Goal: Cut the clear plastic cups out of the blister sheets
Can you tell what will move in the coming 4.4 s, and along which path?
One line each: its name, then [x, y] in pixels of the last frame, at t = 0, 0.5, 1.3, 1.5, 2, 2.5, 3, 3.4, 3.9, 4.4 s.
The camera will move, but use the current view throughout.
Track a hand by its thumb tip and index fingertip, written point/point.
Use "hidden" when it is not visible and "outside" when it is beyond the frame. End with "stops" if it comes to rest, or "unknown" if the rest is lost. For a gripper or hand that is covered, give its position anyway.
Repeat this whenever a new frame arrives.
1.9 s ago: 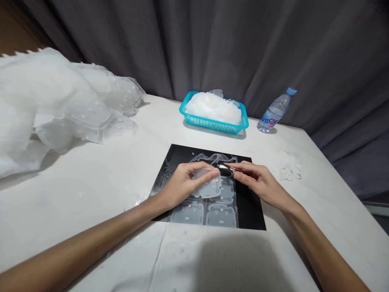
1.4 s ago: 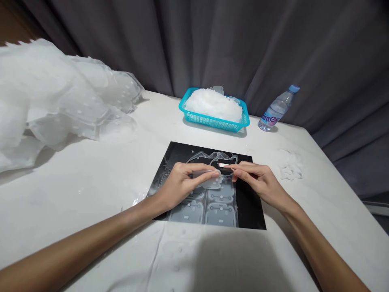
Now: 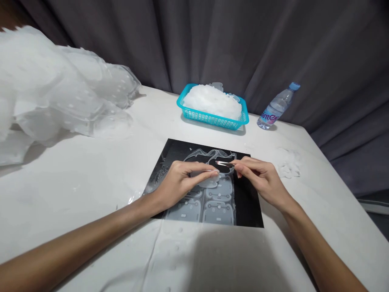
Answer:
pink thread snips: [227, 164] [229, 164] [224, 173] [224, 173] [229, 169] [224, 172] [224, 173] [224, 173] [235, 161] [247, 150]
right hand: [236, 165]/[235, 180] [239, 165]/[231, 171] [235, 173]/[225, 178] [234, 173]/[225, 177] [238, 170]/[227, 170] [235, 173]/[228, 181] [235, 174]/[224, 172] [234, 173]/[224, 175] [242, 163]/[236, 171] [252, 150]/[246, 148]

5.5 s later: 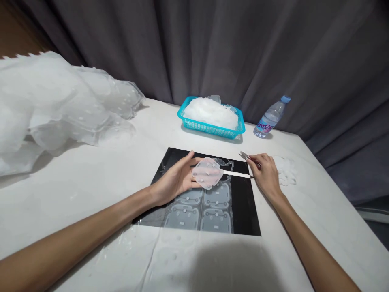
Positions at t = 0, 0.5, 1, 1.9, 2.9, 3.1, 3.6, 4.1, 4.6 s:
clear plastic cup: [208, 173] [207, 172] [207, 170] [211, 179] [214, 182] [214, 182] [215, 181] [209, 183] [209, 184]
left hand: [195, 151]/[214, 162] [192, 147]/[212, 161] [190, 146]/[213, 160] [213, 175]/[218, 171] [214, 177]/[216, 175] [215, 178]/[217, 176] [218, 189]/[217, 177] [216, 192]/[212, 184] [217, 193]/[211, 184]
right hand: [249, 158]/[247, 159] [251, 156]/[248, 154] [233, 171]/[234, 171] [229, 169]/[224, 175] [226, 178]/[225, 186] [227, 178]/[226, 187] [227, 178]/[230, 186] [220, 183]/[221, 192] [221, 185]/[224, 194]

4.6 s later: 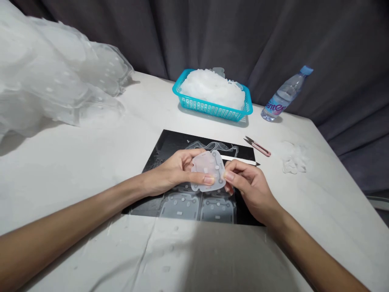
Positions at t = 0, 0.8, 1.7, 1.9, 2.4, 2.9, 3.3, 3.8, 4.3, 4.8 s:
white craft knife: [239, 161] [239, 161] [234, 158] [239, 160] [269, 157] [262, 180] [262, 178] [263, 177] [254, 168] [251, 170]
clear blister sheet: [201, 196] [201, 196] [201, 196] [201, 196] [201, 187] [200, 186] [200, 186] [199, 185] stops
left hand: [217, 183]/[210, 172] [217, 183]/[211, 172] [214, 203]/[225, 181] [214, 201]/[225, 166] [214, 193]/[218, 155] [213, 196]/[216, 161] [216, 208]/[218, 165] [211, 185]/[209, 150] [165, 103]/[182, 124] [158, 104]/[168, 120]
right hand: [222, 174]/[225, 184] [221, 172]/[224, 182] [241, 164]/[236, 154] [247, 165]/[247, 167] [253, 158]/[243, 161] [238, 174]/[229, 172] [234, 178]/[231, 181] [235, 172]/[229, 174] [241, 157]/[237, 154] [238, 157]/[236, 154]

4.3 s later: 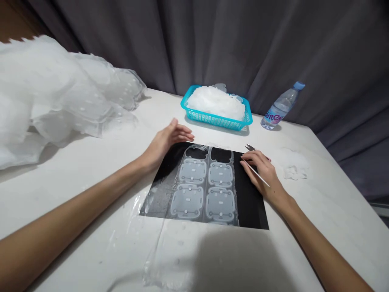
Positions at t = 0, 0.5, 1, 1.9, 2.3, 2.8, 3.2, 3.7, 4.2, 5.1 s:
white craft knife: [257, 174] [254, 175] [254, 175] [254, 176] [254, 176] [255, 175] [255, 176] [255, 176] [251, 193] [249, 183]
left hand: [178, 118]/[191, 134] [171, 117]/[179, 131] [193, 138]/[189, 139] [188, 152]/[197, 149] [181, 173]/[196, 167] [168, 147]/[164, 144] [141, 123]/[141, 128] [193, 211]/[210, 171] [191, 184]/[200, 153] [190, 172]/[202, 156]
right hand: [244, 163]/[241, 160] [241, 163]/[239, 160] [241, 163]/[239, 160] [241, 164]/[239, 161] [241, 163]/[239, 160] [240, 164]/[239, 160] [240, 164]/[239, 160] [242, 163]/[240, 160] [235, 172]/[225, 166] [233, 166]/[229, 155]

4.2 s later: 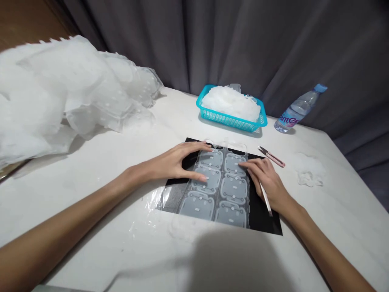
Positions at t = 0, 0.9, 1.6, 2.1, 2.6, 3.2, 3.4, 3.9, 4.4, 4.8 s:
white craft knife: [264, 195] [262, 185] [262, 183] [262, 183] [262, 184] [262, 184] [262, 186] [286, 189] [275, 186] [275, 183]
left hand: [206, 181]/[214, 151] [205, 169]/[216, 154] [205, 173]/[217, 152] [206, 168]/[217, 151] [206, 168]/[217, 151] [214, 172]/[225, 150] [226, 205]/[238, 169] [233, 193]/[230, 182] [229, 186]/[236, 165] [216, 130]/[214, 147]
right hand: [248, 172]/[239, 166] [246, 166]/[242, 154] [246, 166]/[242, 155] [244, 168]/[241, 155] [245, 168]/[241, 156] [245, 168]/[241, 157] [244, 170]/[240, 161] [254, 167]/[248, 162] [246, 180]/[242, 179] [246, 176]/[243, 175]

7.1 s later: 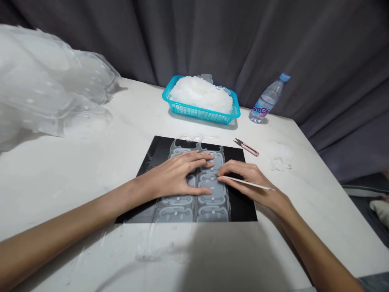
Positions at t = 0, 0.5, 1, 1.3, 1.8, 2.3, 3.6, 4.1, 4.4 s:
white craft knife: [245, 182] [238, 190] [257, 160] [243, 188] [219, 166] [213, 151] [226, 192] [219, 188] [251, 174]
clear plastic cup: hidden [212, 162] [223, 145] [193, 167] [195, 171] [197, 160] [193, 152] [200, 73] hidden
clear blister sheet: [196, 190] [196, 190] [194, 189] [192, 194] [192, 194] [192, 194] [207, 192] [210, 185] [212, 189]
left hand: [210, 195]/[212, 164] [213, 193]/[214, 159] [211, 190]/[211, 149] [202, 153]/[203, 158] [205, 164]/[194, 164] [195, 160]/[186, 165] [189, 141]/[189, 146] [203, 64]/[199, 61] [196, 181]/[199, 165]
right hand: [222, 179]/[220, 181] [216, 180]/[210, 176] [239, 139]/[233, 140] [212, 183]/[199, 172] [199, 158]/[202, 163] [221, 141]/[218, 145] [208, 179]/[207, 170] [207, 169]/[207, 167] [237, 152]/[221, 157]

